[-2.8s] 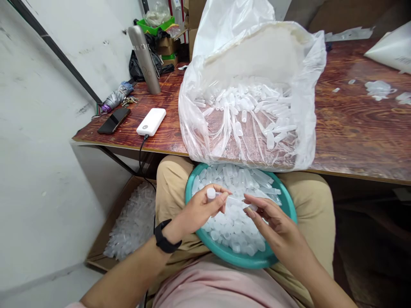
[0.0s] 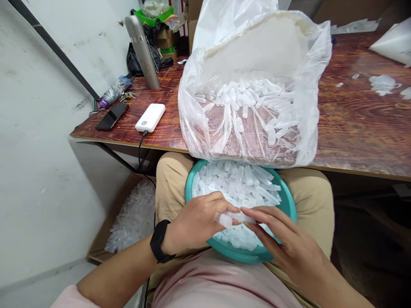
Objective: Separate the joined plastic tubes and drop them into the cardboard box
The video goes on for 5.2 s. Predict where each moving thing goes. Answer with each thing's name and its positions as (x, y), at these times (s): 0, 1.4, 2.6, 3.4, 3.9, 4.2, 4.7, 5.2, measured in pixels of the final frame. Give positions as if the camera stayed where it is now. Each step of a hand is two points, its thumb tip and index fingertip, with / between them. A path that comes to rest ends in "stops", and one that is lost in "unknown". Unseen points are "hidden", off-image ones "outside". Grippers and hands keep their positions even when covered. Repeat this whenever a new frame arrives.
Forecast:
bunch of translucent plastic tubes: (231, 219) (237, 189) (216, 205) (230, 232) (231, 231) (233, 235) (242, 227) (239, 224)
left hand: (239, 222)/(238, 212) (236, 194)/(243, 188) (232, 215)/(222, 212) (230, 231)/(233, 224) (234, 232)/(235, 225) (235, 232)/(238, 225) (238, 223)/(237, 223) (249, 231)/(242, 226)
right hand: (253, 225)/(241, 210) (261, 211)/(257, 194) (241, 206)/(236, 201) (251, 232)/(243, 210) (254, 236)/(242, 211) (256, 235)/(245, 210) (257, 224)/(245, 209) (263, 234)/(247, 216)

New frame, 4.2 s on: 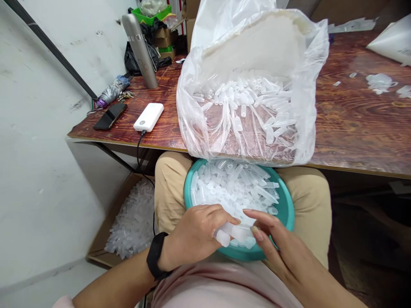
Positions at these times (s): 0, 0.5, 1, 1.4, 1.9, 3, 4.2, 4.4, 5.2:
bunch of translucent plastic tubes: (231, 234) (240, 225) (237, 223) (236, 192) (244, 175) (230, 226) (202, 245) (198, 253) hidden
left hand: (233, 231)/(236, 224) (236, 221)/(235, 221) (247, 230)/(240, 224) (231, 195)/(235, 193) (236, 178)/(235, 176) (229, 223)/(236, 216) (202, 241)/(208, 233) (202, 251)/(205, 245) (189, 197)/(196, 193)
right hand: (254, 233)/(243, 209) (255, 222)/(243, 207) (261, 232)/(245, 214) (251, 213)/(245, 194) (240, 209)/(231, 204) (253, 226)/(240, 209) (225, 243)/(212, 228) (216, 250)/(202, 237) (236, 204)/(227, 197)

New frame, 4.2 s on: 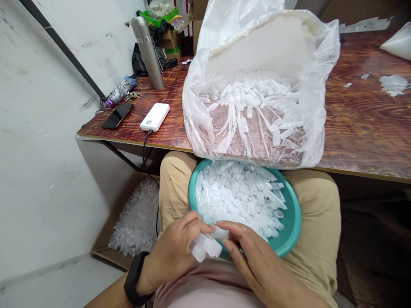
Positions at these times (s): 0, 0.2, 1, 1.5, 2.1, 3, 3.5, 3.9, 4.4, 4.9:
bunch of translucent plastic tubes: (207, 245) (203, 253) hidden hidden hidden hidden hidden hidden hidden hidden
bunch of translucent plastic tubes: hidden hidden hidden hidden (235, 221) (240, 218) (243, 223) (204, 191) (221, 172) (212, 188)
left hand: (206, 241)/(212, 233) (206, 251)/(209, 245) (194, 196)/(200, 193) (224, 205)/(222, 197) (233, 224)/(233, 217) (242, 227)/(243, 217) (250, 231)/(242, 226) (202, 195)/(207, 188) (224, 177)/(220, 173) (221, 181)/(216, 183)
right hand: (230, 244)/(217, 228) (221, 250)/(207, 237) (240, 205)/(231, 198) (241, 203)/(236, 192) (248, 231)/(236, 212) (253, 228)/(248, 202) unknown

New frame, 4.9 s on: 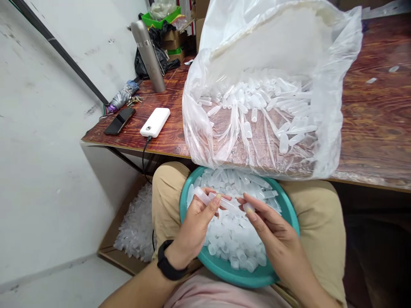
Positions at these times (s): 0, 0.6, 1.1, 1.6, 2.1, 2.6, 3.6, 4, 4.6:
bunch of translucent plastic tubes: (211, 200) (216, 215) (218, 222) (221, 224) (235, 187) (228, 186) (219, 219) (222, 216) (248, 192)
left hand: (220, 195)/(216, 195) (218, 209)/(216, 208) (225, 218)/(221, 216) (230, 222)/(226, 219) (229, 189)/(241, 187) (243, 191)/(240, 183) (227, 215)/(222, 210) (233, 214)/(227, 207) (240, 193)/(248, 189)
right hand: (247, 213)/(240, 197) (244, 229)/(236, 214) (251, 232)/(238, 211) (250, 229)/(239, 215) (241, 230)/(229, 219) (242, 218)/(235, 213) (248, 230)/(243, 209) (249, 229)/(244, 211) (254, 228)/(239, 223)

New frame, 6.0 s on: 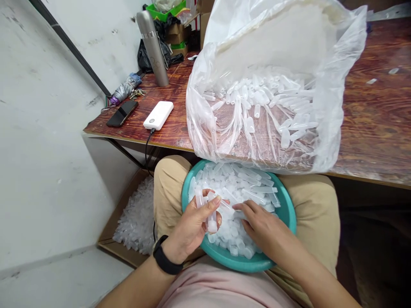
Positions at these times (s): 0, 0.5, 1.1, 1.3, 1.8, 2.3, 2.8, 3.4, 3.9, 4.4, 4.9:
bunch of translucent plastic tubes: (209, 210) (209, 210) (216, 216) (218, 219) (220, 220) (120, 212) hidden hidden hidden hidden hidden
bunch of translucent plastic tubes: hidden hidden hidden hidden hidden hidden hidden hidden (232, 202) (237, 213) (236, 217)
left hand: (221, 198)/(211, 197) (221, 198)/(209, 196) (228, 208)/(214, 203) (230, 211)/(218, 206) (232, 214)/(222, 209) (132, 199)/(123, 200) (235, 194)/(229, 187) (236, 205)/(235, 206) (237, 193)/(233, 189) (235, 208)/(230, 204) (236, 213)/(230, 210)
right hand: (246, 216)/(233, 208) (241, 212)/(234, 206) (246, 221)/(241, 208) (250, 221)/(243, 199) (248, 227)/(240, 208) (247, 223)/(238, 213) (233, 231)/(221, 228) (250, 212)/(245, 201) (257, 210)/(254, 204) (254, 227)/(249, 215) (255, 225)/(248, 203)

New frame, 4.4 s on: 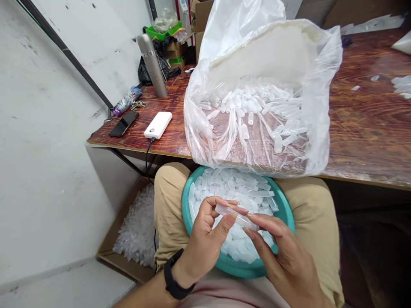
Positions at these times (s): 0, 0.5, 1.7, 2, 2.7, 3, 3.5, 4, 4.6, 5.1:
bunch of translucent plastic tubes: (234, 216) (234, 220) (247, 198) (231, 188) (227, 212) (228, 212) (233, 212) (244, 179) (229, 197) (230, 220)
left hand: (232, 212)/(227, 208) (233, 217)/(228, 214) (243, 201)/(249, 200) (242, 193)/(240, 186) (228, 202)/(226, 201) (229, 204)/(229, 204) (234, 205)/(233, 204) (245, 183)/(250, 178) (241, 198)/(237, 192) (238, 229)/(237, 217)
right hand: (251, 230)/(246, 218) (252, 228)/(245, 207) (240, 220)/(229, 215) (248, 216)/(241, 206) (246, 224)/(242, 214) (251, 220)/(245, 203) (246, 223)/(245, 205) (245, 213)/(235, 201) (247, 208)/(238, 201) (249, 227)/(240, 207)

